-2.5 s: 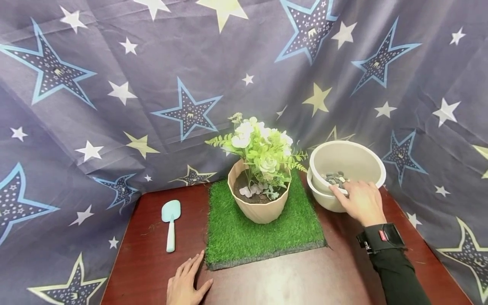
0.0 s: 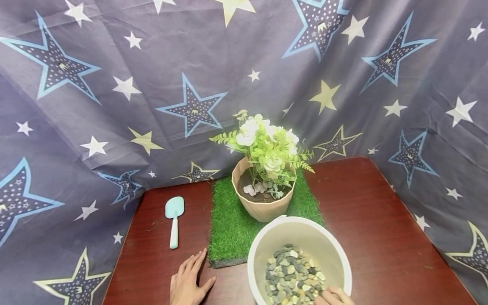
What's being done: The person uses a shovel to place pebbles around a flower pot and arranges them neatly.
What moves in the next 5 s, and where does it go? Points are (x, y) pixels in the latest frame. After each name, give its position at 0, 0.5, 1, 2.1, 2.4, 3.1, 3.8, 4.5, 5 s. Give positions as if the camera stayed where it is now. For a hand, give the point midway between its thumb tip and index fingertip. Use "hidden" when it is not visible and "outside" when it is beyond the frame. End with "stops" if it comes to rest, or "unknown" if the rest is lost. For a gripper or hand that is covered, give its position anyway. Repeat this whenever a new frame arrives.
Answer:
white plastic bucket of pebbles: (299, 266) (279, 269) stops
small light blue shovel: (175, 217) (175, 217) (175, 217) (175, 217) (176, 217) (181, 209) (223, 184) (253, 196) (257, 194)
left hand: (203, 261) (203, 261) (203, 261) (165, 231) (171, 233) (172, 224) (205, 208) (224, 217) (228, 215)
right hand: (303, 304) (291, 304) (278, 296) (291, 224) (291, 224) (292, 224) (292, 224) (292, 223) (279, 189)

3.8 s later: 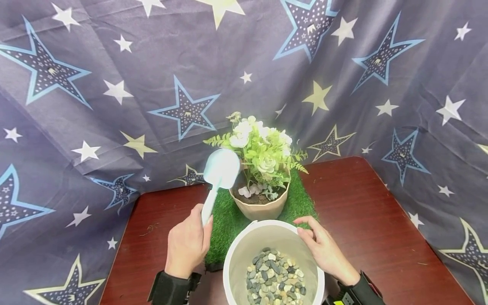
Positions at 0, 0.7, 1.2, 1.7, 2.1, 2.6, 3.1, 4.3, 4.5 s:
small light blue shovel: (216, 186) (247, 197) (250, 195) (251, 194) (276, 185) (290, 184) (285, 184) (279, 192) (273, 190)
left hand: (199, 211) (218, 219) (222, 217) (225, 216) (219, 215) (209, 207) (228, 192) (244, 194) (237, 195)
right hand: (286, 225) (286, 223) (272, 190) (263, 185) (264, 165) (269, 170) (264, 172) (258, 163) (276, 161)

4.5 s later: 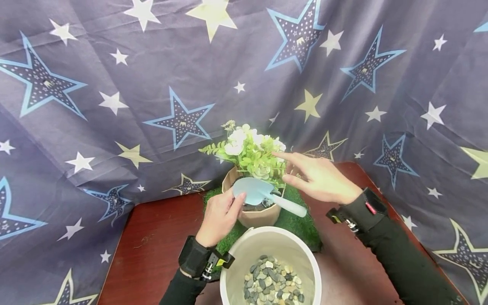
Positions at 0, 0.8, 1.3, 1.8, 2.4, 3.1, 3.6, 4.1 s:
small light blue shovel: (268, 195) (266, 194) (266, 196) (265, 197) (275, 197) (276, 211) (279, 229) (275, 248)
left hand: (233, 201) (232, 200) (232, 203) (231, 204) (220, 225) (223, 257) stops
right hand: (270, 166) (263, 198) (262, 203) (263, 204) (276, 204) (282, 217) (281, 227) (273, 242)

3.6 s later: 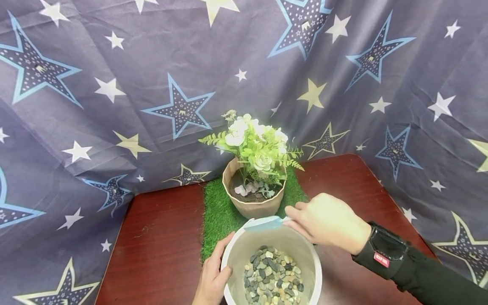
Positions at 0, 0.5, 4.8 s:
small light blue shovel: (280, 222) (276, 240) (264, 256)
right hand: (282, 219) (274, 235) (262, 257)

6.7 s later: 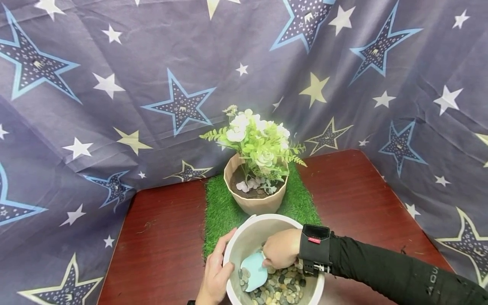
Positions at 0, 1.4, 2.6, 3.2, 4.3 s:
small light blue shovel: (262, 263) (283, 253) (327, 193) (325, 184) (311, 180)
small scoop of grey pebbles: (244, 277) (255, 256) (301, 192) (302, 181) (295, 181)
right hand: (263, 263) (285, 249) (328, 198) (323, 188) (305, 183)

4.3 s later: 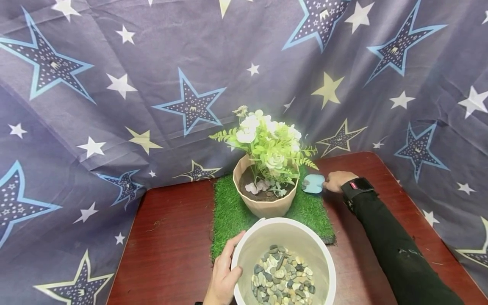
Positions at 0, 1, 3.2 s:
small light blue shovel: (322, 183) (317, 178) (310, 181)
right hand: (316, 186) (314, 180) (310, 178)

